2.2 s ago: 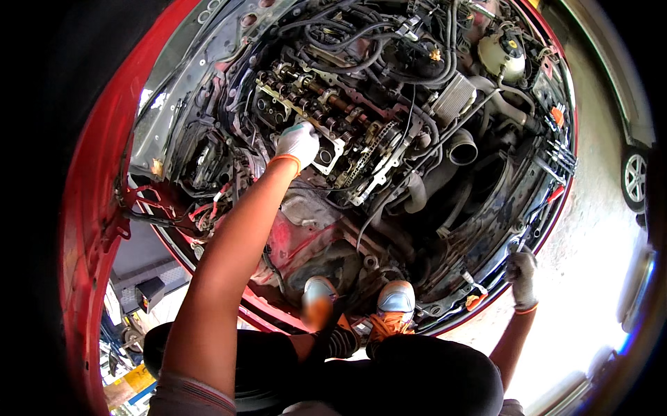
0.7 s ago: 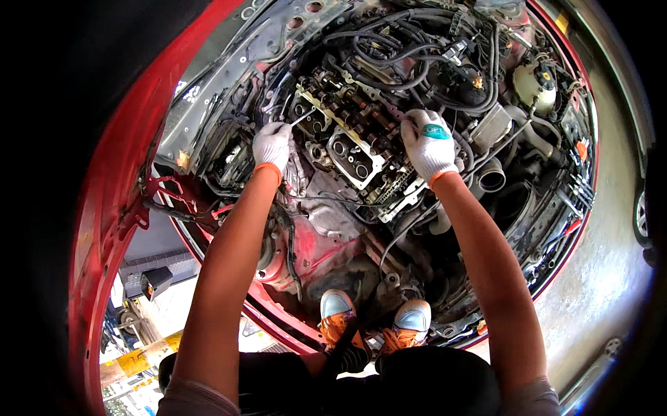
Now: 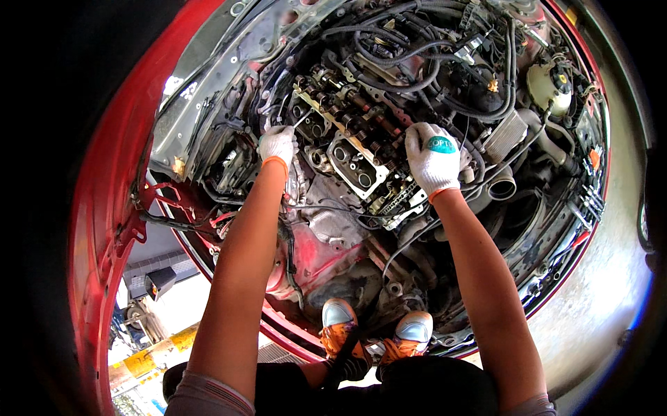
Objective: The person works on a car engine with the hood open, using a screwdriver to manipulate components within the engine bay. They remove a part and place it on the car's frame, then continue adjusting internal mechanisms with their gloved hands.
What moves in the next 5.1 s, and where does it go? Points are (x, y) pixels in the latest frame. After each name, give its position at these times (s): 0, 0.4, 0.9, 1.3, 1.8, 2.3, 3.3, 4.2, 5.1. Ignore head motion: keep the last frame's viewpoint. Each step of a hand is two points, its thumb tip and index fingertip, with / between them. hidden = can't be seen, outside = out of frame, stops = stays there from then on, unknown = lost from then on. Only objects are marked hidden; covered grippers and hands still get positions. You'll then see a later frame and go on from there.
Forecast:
thin silver metal tool: (302, 119) (295, 111) (286, 102) (265, 102) (288, 103) hidden hidden hidden hidden
left hand: (291, 126)/(292, 127) (300, 110)/(297, 110) (301, 107)/(302, 115) (302, 111)/(298, 110) (316, 119)/(307, 115) (335, 143)/(333, 152) (329, 140)/(329, 137) (332, 139)/(331, 141) (334, 148)/(334, 145)
right hand: (414, 132)/(415, 132) (414, 134)/(417, 135) (414, 135)/(416, 138) (408, 137)/(412, 138) (410, 136)/(415, 139) (474, 195)/(476, 191) (557, 254)/(555, 252) (555, 251)/(554, 254) (539, 274)/(534, 279)

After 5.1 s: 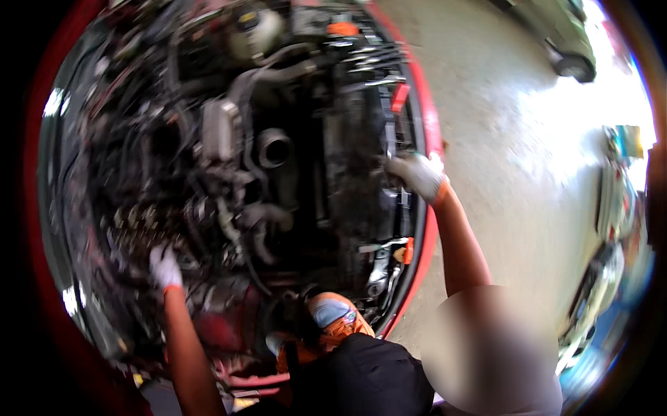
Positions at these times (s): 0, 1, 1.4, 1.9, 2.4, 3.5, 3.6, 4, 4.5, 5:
left hand: (169, 245)/(169, 242) (173, 271)/(176, 269) (175, 263)/(173, 261) (176, 253)/(184, 257) (172, 249)/(175, 253) (168, 250)/(166, 249) stops
right hand: (389, 170)/(390, 177) (269, 282)/(263, 281) (287, 267)/(284, 268) (324, 233)/(317, 236) (428, 140)/(428, 138) (431, 151)/(436, 147) stops

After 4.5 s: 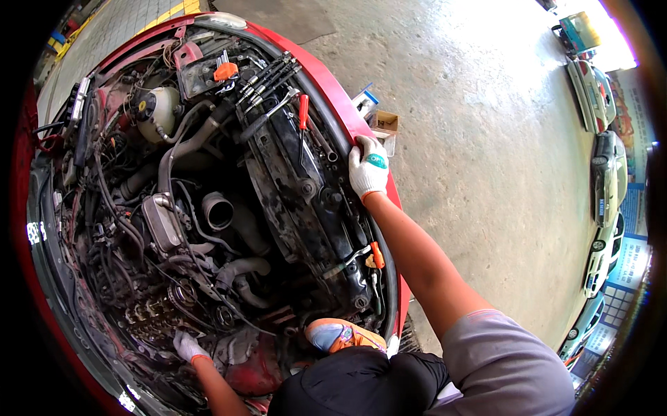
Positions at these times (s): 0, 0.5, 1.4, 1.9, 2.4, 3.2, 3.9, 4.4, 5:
red-handled screwdriver: (302, 127) (302, 127) (332, 110) (399, 198) (353, 211) (398, 257) (395, 256) stops
left hand: (180, 331)/(178, 331) (181, 331)/(181, 331) (178, 334)/(177, 332) (198, 335)/(197, 330) (286, 287)/(287, 282) (349, 234)/(351, 223) (343, 234)/(345, 215) (344, 234)/(347, 219) (345, 223)/(341, 207)
right hand: (357, 147)/(360, 139) (358, 149)/(361, 139) (331, 120)/(338, 121) (396, 215)/(399, 211) (351, 230)/(360, 219) (389, 275)/(384, 270) (386, 272)/(381, 266) stops

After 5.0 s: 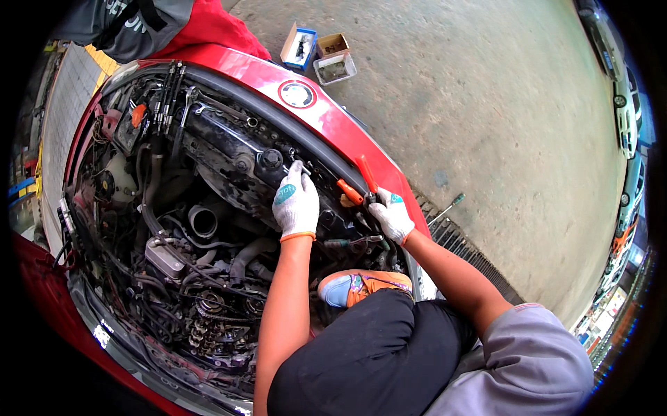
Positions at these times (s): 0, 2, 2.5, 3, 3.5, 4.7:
red-handled screwdriver: (372, 185) (306, 154) (337, 117) (299, 99) (233, 281) (260, 268)
thin silver metal tool: (289, 171) (235, 334) (223, 368) (226, 377) (229, 356) (219, 345)
left hand: (304, 174)/(295, 160) (216, 338)/(214, 336) (217, 378)/(215, 376) (224, 389)/(221, 387) (227, 364)/(226, 362) (222, 340)/(229, 338)
right hand: (373, 207)/(368, 202) (320, 167)/(319, 159) (344, 128)/(340, 128) (308, 126)/(301, 121) (243, 284)/(247, 283) (272, 274)/(277, 271)

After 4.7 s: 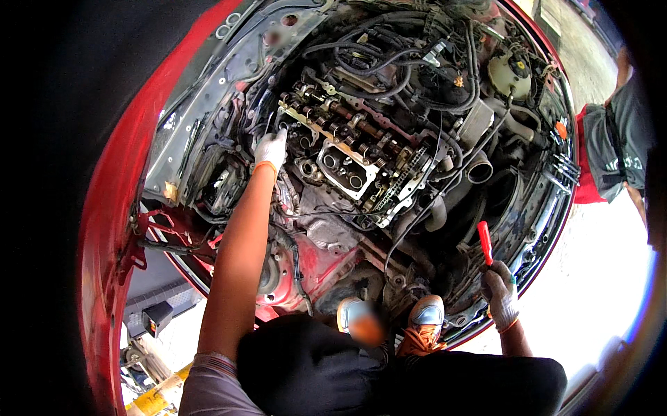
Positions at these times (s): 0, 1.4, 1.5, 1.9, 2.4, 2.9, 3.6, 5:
red-handled screwdriver: (488, 257) (475, 258) (473, 256) (397, 166) (437, 255) (469, 268) stops
right hand: (489, 271)/(482, 271) (484, 276)/(480, 268) (483, 272)/(479, 263) (415, 191)/(411, 173) (462, 267)/(450, 249) (485, 283)/(476, 267) (481, 287)/(474, 272) (479, 284)/(473, 268)

